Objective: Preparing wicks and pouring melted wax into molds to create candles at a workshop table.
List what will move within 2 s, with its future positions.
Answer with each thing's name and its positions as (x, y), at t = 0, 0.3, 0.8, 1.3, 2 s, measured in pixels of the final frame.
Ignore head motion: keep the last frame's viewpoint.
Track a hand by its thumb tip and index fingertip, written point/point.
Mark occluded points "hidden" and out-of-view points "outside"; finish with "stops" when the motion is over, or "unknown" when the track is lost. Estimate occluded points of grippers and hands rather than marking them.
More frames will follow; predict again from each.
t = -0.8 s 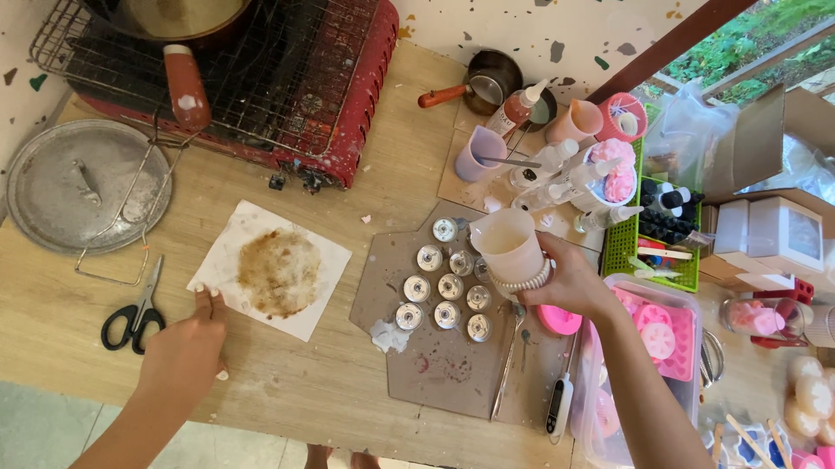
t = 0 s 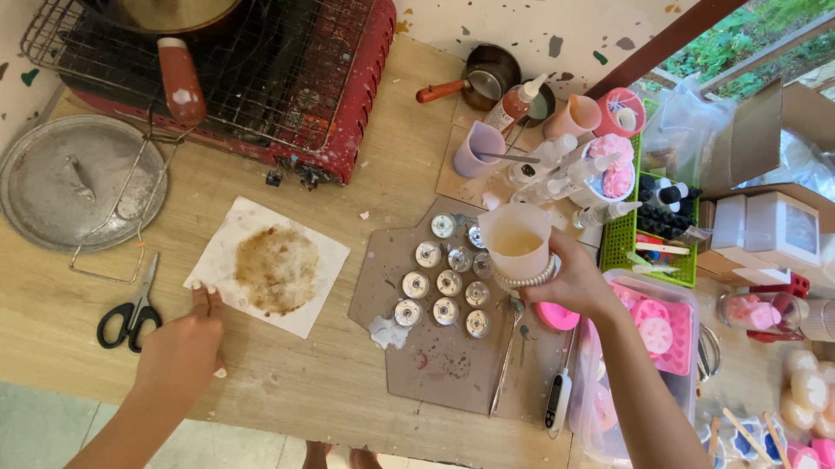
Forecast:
translucent plastic measuring cup with ribbed band: (521, 246) (547, 259) (550, 271) stops
right hand: (524, 293)/(522, 234) (543, 304)/(551, 247) (554, 317)/(555, 265) stops

